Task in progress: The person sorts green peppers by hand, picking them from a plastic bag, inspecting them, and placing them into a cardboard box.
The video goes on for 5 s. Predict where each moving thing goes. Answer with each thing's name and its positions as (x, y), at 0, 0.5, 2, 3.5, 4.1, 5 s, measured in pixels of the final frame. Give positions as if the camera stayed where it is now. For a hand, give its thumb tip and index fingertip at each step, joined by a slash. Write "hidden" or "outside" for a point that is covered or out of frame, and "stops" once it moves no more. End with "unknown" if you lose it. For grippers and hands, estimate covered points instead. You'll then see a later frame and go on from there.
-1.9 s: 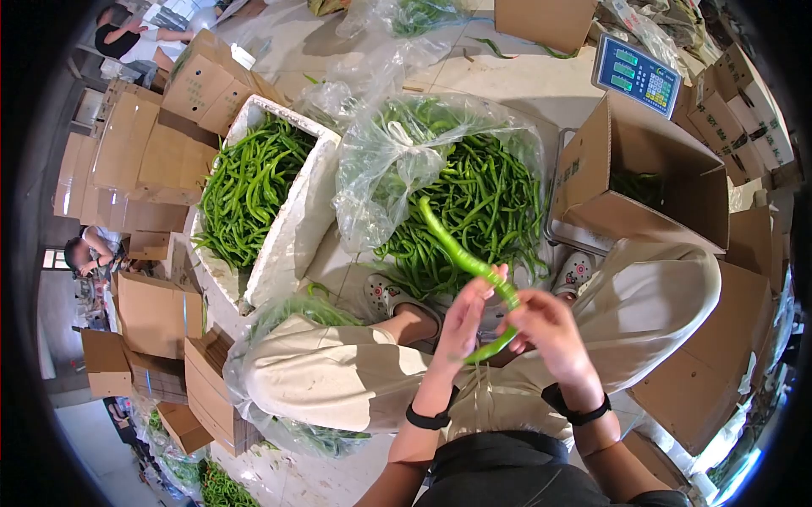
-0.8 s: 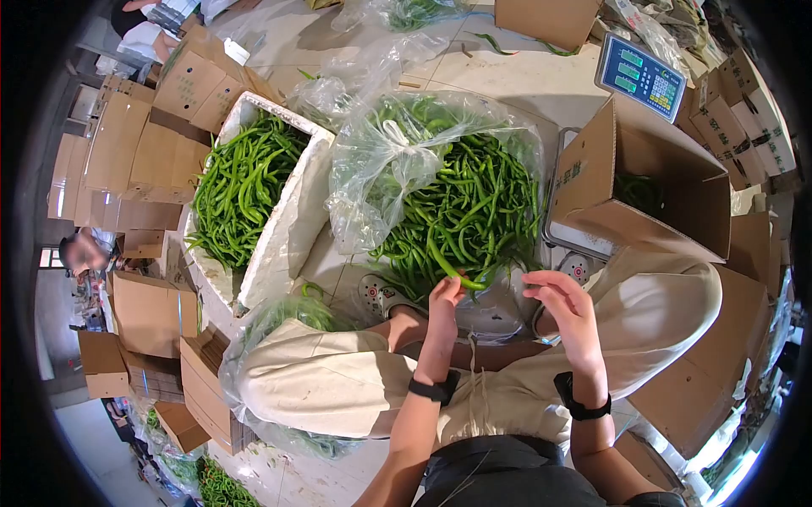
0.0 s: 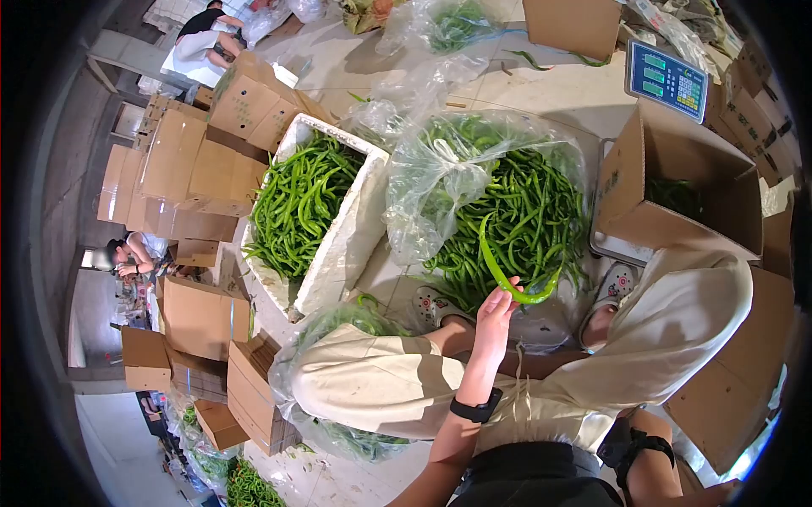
left hand: (506, 292)/(513, 279) (502, 294)/(509, 280) (510, 309)/(519, 287) (478, 275)/(471, 283) (474, 273)/(477, 273) (484, 268)/(484, 272)

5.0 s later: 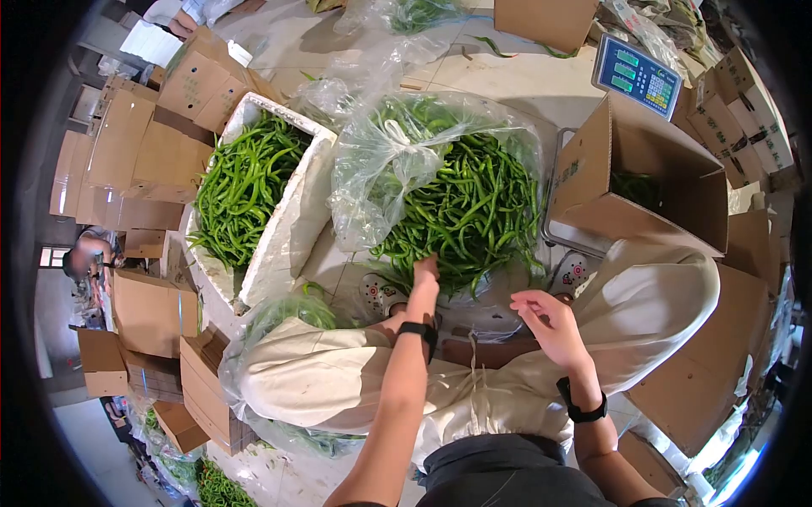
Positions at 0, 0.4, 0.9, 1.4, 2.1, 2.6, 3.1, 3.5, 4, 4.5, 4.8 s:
pair of thin green peppers: hidden hidden hidden (442, 260) (462, 275) (343, 259) hidden hidden hidden hidden hidden
long curled green pepper: hidden hidden hidden hidden hidden hidden hidden (471, 271) (502, 279) (504, 282) (502, 265)
short slim green pepper: hidden hidden hidden hidden hidden hidden hidden (429, 268) (462, 270) (456, 279) (441, 276)
left hand: (434, 255)/(433, 259) (435, 258)/(434, 261) (451, 233)/(438, 236) (430, 247)/(437, 239) (456, 285)/(477, 270) (351, 249)/(354, 253) (440, 264)/(443, 270) (451, 270)/(454, 261) (489, 282)/(491, 265) (481, 283)/(483, 262) (468, 287)/(470, 254)
right hand: (525, 308)/(520, 298) (539, 314)/(534, 306) (531, 316)/(527, 304) (522, 292)/(518, 281) (513, 302)/(507, 292) (532, 297)/(524, 290) (542, 301)/(535, 293) (524, 294)/(518, 285) (532, 288)/(527, 273) (527, 301)/(526, 285) (527, 310)/(528, 297)

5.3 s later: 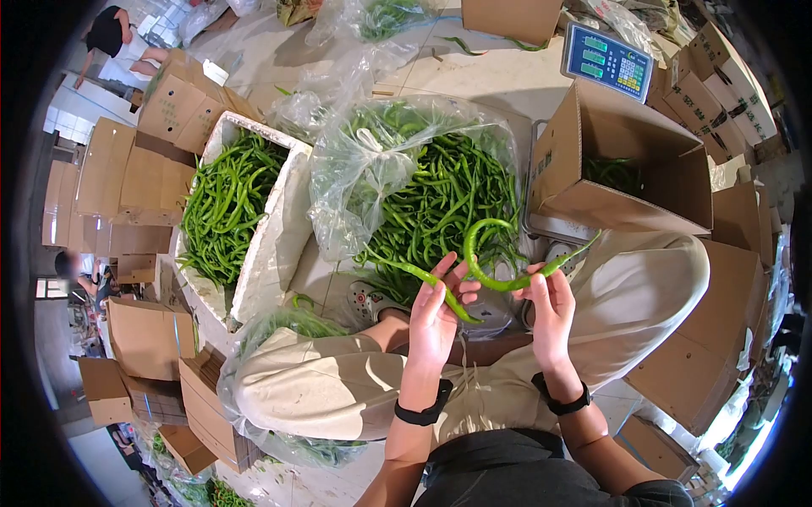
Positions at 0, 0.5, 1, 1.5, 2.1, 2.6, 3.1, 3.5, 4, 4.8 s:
long curled green pepper: (497, 285) (280, 227) hidden hidden hidden hidden hidden hidden hidden hidden
short slim green pepper: (431, 280) (406, 305) (468, 259) (505, 252) (506, 253) (516, 258) (524, 265) (516, 263) (505, 269) (492, 244)
long U-shaped green pepper: hidden hidden hidden hidden hidden hidden hidden (432, 263) (389, 262) (482, 297)
slender curved green pepper: hidden hidden hidden hidden hidden hidden hidden (401, 271) (381, 283) (417, 317)
left hand: (440, 281)/(450, 255) (395, 293)/(404, 287) (461, 255)/(476, 261) (450, 252)/(438, 251) (440, 261)/(430, 266) (430, 245)/(426, 252) (431, 246)/(427, 256) (417, 267)/(412, 273) (369, 283)/(368, 275) (417, 314)/(424, 312)
right hand: (539, 276)/(530, 272) (407, 251)/(400, 219) (464, 274)/(471, 254) (499, 256)/(496, 250) (501, 257)/(496, 252) (511, 261)/(505, 256) (519, 268)/(513, 262) (513, 268)/(506, 263) (499, 275)/(490, 270) (481, 259)/(476, 240)

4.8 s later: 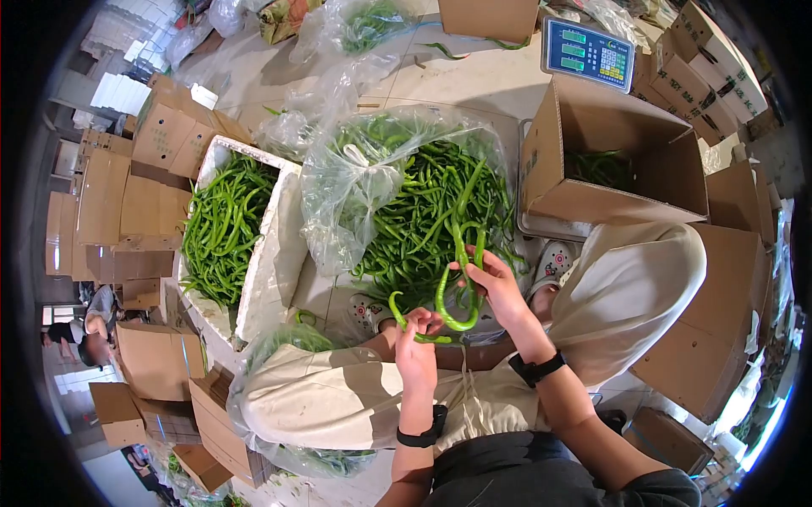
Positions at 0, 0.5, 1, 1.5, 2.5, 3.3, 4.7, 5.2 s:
short slim green pepper: (480, 251) (488, 256) (491, 259) (492, 261) (658, 154) hidden hidden hidden
long U-shaped green pepper: (473, 304) (487, 318) (491, 323) (491, 324) (649, 141) hidden hidden hidden
slender curved green pepper: (409, 328) (427, 298) (440, 302) (448, 300) (659, 168) hidden hidden hidden
bent green pepper: hidden hidden hidden hidden hidden (431, 232) (534, 262) (499, 267)
hooked green pepper: hidden hidden hidden hidden hidden (429, 243) (438, 296) (483, 259)
left hand: (408, 325)/(415, 323) (414, 275)/(434, 269) (430, 286)/(458, 273) (427, 285)/(462, 268) (449, 262)/(451, 258) (439, 247)/(438, 244) (440, 298)/(461, 287) (477, 291)/(464, 266)
right hand: (469, 267)/(463, 248) (480, 278)/(469, 259) (482, 283)/(472, 267) (479, 286)/(471, 269) (674, 153)/(676, 139) (553, 244)/(551, 216) (531, 263)/(533, 251) (485, 283)/(487, 268)

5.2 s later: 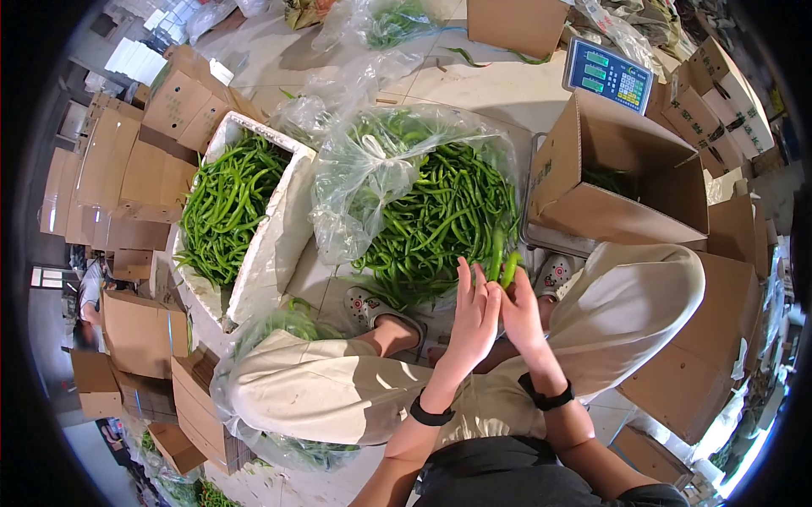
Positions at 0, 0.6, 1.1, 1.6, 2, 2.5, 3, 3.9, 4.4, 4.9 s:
thick U-shaped green pepper: hidden hidden hidden hidden hidden (459, 269) (481, 296) (583, 241) hidden hidden
long thin arched green pepper: hidden hidden hidden hidden hidden (467, 232) (487, 250) (474, 253) (430, 266) (481, 272)
long green pepper with hooked tip: hidden hidden hidden hidden hidden (400, 193) (409, 198) (384, 222) (399, 218) (440, 234)
C-shaped green pepper: hidden hidden hidden hidden hidden hidden (457, 255) (451, 302) (467, 335) (455, 353)
long-stemmed light green pepper: hidden hidden hidden hidden hidden (412, 233) (414, 240) (397, 255) (412, 281) (435, 291)
left hand: (489, 290)/(476, 266) (470, 253)/(461, 246) (480, 229)/(458, 234) (498, 231)/(489, 228) (482, 227)/(481, 233) (437, 237)/(438, 237) (439, 255)/(443, 255) (421, 255)/(437, 264) (393, 271)/(404, 288) (445, 297)/(453, 314)
right hand: (496, 283)/(498, 269) (686, 199)/(694, 183) (577, 259)/(569, 238) (576, 257)/(567, 240) (572, 259)/(563, 243) (520, 277)/(511, 265) (500, 275)/(488, 260) (621, 257)/(609, 235) (515, 294)/(520, 257) (490, 294)/(485, 278)

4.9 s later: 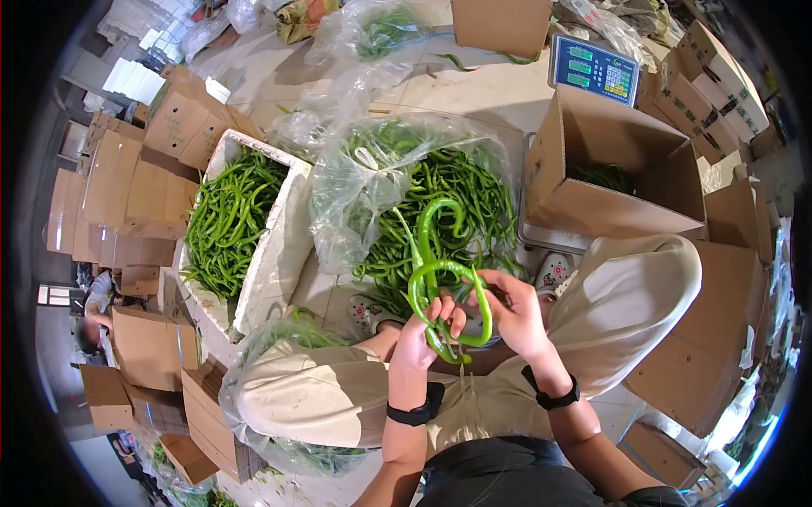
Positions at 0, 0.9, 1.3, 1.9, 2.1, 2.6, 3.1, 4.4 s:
long thin arched green pepper: (467, 274) (522, 229) (646, 181) hidden hidden hidden hidden hidden
long green pepper with hooked tip: (425, 238) (395, 253) (400, 256) (472, 266) (499, 249) (567, 218) hidden hidden
C-shaped green pepper: (444, 354) (430, 354) (439, 361) (474, 388) (461, 365) (440, 368) (462, 338) (636, 182)
long-stemmed light green pepper: (422, 294) (385, 301) (385, 307) (440, 329) (417, 304) (396, 308) (426, 290) (416, 335)
left hand: (432, 299)/(441, 316) (396, 315)/(399, 330) (395, 330)/(402, 343) (446, 334)/(471, 334) (426, 320)/(460, 310) (400, 322)/(434, 328) (430, 293)/(458, 293) (378, 279)/(400, 308)
right hand: (477, 295)/(472, 279) (526, 259)/(510, 237) (647, 197)/(633, 166) (462, 298)/(451, 287) (489, 278)/(473, 253) (565, 235)/(556, 206) (484, 319)/(481, 305) (637, 212)/(635, 192)

